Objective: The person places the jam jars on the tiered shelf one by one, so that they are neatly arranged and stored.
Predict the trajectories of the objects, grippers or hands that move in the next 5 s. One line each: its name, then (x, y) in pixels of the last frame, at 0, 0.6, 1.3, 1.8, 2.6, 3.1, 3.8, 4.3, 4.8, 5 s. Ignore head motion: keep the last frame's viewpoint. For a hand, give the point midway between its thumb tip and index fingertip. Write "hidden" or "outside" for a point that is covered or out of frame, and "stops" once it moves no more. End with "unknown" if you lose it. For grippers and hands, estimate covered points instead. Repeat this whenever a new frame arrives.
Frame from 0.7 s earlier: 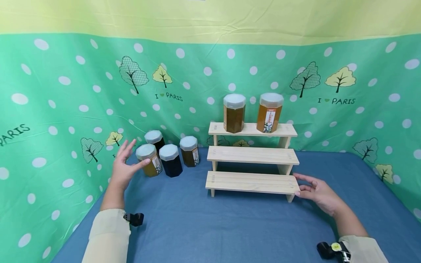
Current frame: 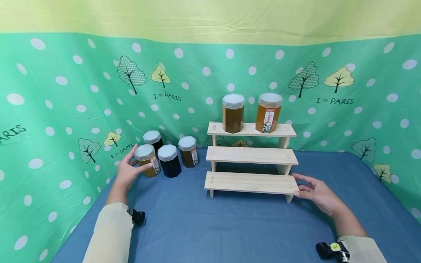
amber jam jar with white label: (148, 161) (148, 161) (147, 167) (146, 169) (149, 170) (156, 171) (168, 167) (179, 164) (191, 163) (196, 163)
left hand: (138, 154) (138, 154) (137, 158) (136, 161) (139, 162) (147, 163) (160, 158) (172, 156) (185, 155) (190, 154)

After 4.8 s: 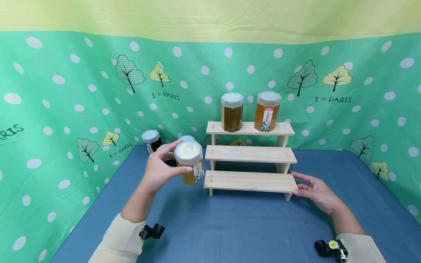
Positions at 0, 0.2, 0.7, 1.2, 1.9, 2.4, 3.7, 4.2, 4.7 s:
amber jam jar with white label: (190, 162) (195, 162) (212, 159) (228, 157) (249, 148) (262, 146) (269, 140) stops
left hand: (184, 154) (189, 153) (208, 148) (228, 145) (248, 137) (261, 135) (266, 131) (261, 136) (248, 137)

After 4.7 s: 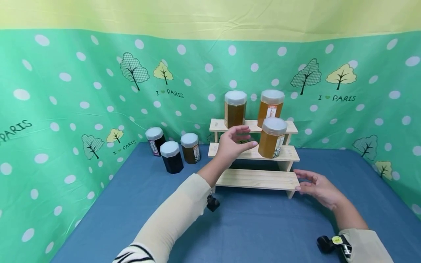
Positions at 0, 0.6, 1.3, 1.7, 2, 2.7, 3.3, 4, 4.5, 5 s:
left hand: (251, 135) (232, 139) (211, 147) (197, 146) (186, 146) (170, 148) (164, 150) stops

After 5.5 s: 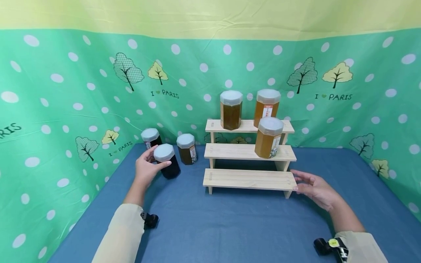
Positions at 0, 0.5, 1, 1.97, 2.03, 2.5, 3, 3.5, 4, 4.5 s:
dark jam jar: (167, 161) (167, 163) (171, 163) (183, 161) (184, 161) (191, 155) (202, 149) (213, 141) (220, 137) (227, 137)
left hand: (160, 153) (161, 154) (165, 155) (177, 152) (179, 151) (188, 144) (200, 137) (211, 129) (218, 126) (225, 127)

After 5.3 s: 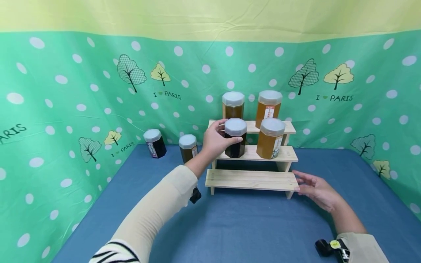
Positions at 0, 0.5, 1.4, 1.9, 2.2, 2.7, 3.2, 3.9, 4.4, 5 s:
left hand: (232, 128) (228, 134) (216, 154) (201, 155) (192, 155) (177, 153) (164, 151) (153, 143) (152, 138) (150, 132)

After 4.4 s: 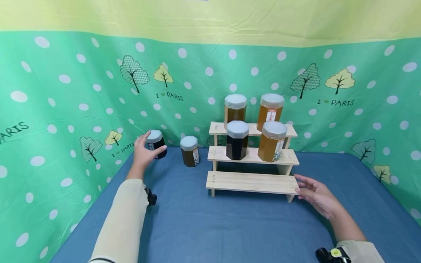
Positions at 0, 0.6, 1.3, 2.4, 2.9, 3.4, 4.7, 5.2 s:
dark jam jar with purple label: (157, 144) (157, 144) (157, 144) (160, 150) (160, 151) (160, 152) (163, 162) (167, 167)
left hand: (153, 138) (151, 132) (147, 136) (149, 142) (150, 144) (151, 145) (153, 155) (157, 159)

